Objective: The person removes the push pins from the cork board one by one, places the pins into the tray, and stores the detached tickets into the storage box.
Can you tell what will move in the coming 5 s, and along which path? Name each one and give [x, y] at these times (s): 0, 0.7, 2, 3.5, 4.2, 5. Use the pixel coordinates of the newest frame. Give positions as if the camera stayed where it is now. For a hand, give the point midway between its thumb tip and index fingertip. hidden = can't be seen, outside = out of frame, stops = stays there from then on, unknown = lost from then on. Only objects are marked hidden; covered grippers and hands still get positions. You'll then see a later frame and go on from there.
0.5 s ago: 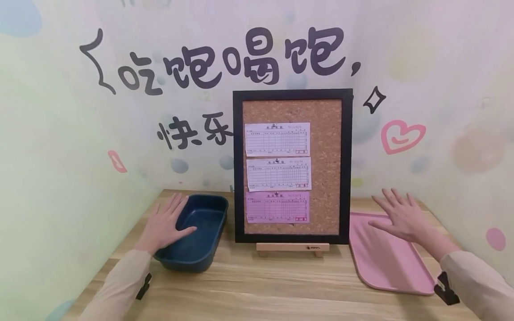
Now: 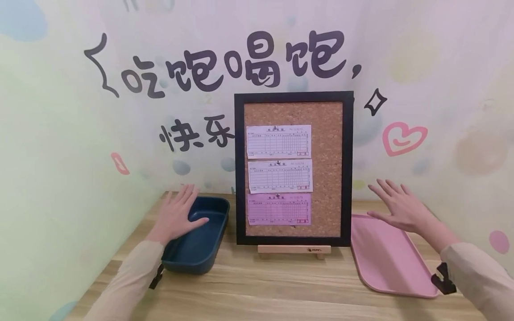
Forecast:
left hand: [203, 204] [230, 178] [244, 140] stops
right hand: [368, 200] [356, 185] [322, 166] [285, 140] [279, 128] [277, 129]

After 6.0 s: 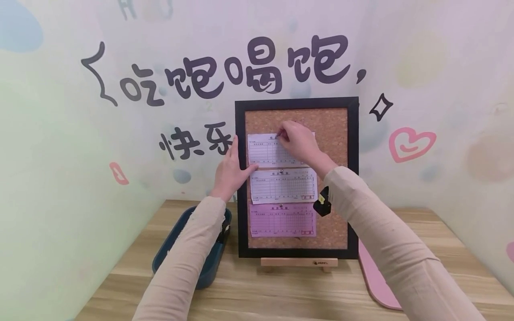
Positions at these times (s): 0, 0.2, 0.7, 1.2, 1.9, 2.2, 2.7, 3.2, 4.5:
small metal push pin: [278, 135] [278, 135] [278, 135] [278, 135] [278, 135] [283, 141] [291, 151] [295, 154] [295, 156]
right hand: [278, 136] [279, 136] [278, 136] [278, 136] [278, 139] [282, 144] [292, 152] [296, 156] [295, 157]

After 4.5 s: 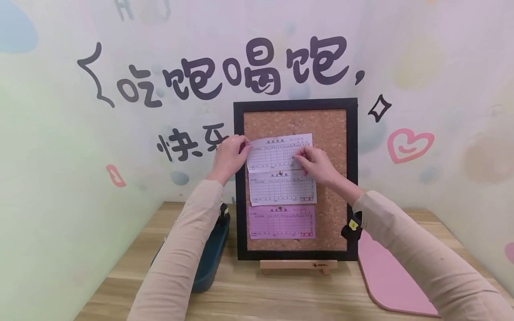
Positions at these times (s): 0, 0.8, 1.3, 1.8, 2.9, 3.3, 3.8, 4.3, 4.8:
white paper ticket: [279, 153] [252, 139] [222, 167] [184, 193] [188, 232] [197, 241] [202, 246] [203, 252] [205, 251]
small metal push pin: [294, 157] [323, 170] [346, 199] [361, 224] [381, 254] [379, 262] [378, 267] stops
left hand: [249, 145] [217, 143] [187, 176] [150, 206] [162, 245] [173, 249] [181, 250] [184, 255] [186, 258]
right hand: [294, 158] [322, 173] [344, 202] [361, 226] [381, 256] [380, 261] [379, 267] stops

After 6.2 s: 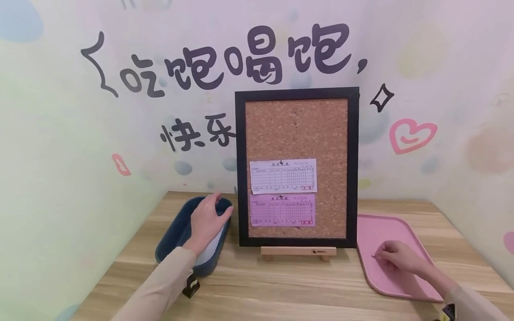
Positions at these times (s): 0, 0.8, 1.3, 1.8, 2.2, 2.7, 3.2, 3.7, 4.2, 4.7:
left hand: [226, 200] [241, 177] [247, 177] stops
right hand: [375, 255] [360, 210] [343, 185] [324, 176] [310, 170] [294, 166] [283, 163] [281, 162] unknown

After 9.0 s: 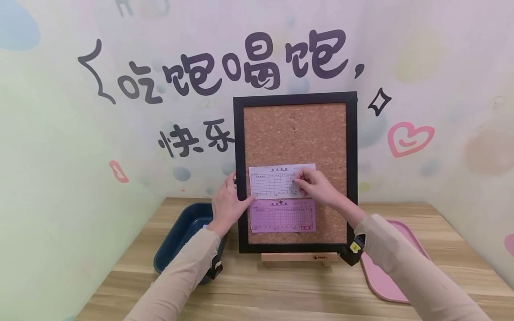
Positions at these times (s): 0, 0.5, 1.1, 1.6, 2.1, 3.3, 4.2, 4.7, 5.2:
white paper ticket: [283, 182] [283, 182] [283, 182] [283, 183] [282, 176] [216, 189] [184, 231] [190, 234] [195, 240]
small metal push pin: [293, 180] [300, 186] [300, 186] [300, 186] [304, 188] [356, 209] [380, 249] [386, 265] [386, 269]
left hand: [244, 183] [248, 170] [253, 173] [253, 171] [249, 169] [181, 197] [157, 250] [166, 251] [173, 251]
right hand: [295, 182] [300, 187] [300, 188] [300, 188] [304, 190] [356, 210] [381, 250] [387, 266] [386, 271]

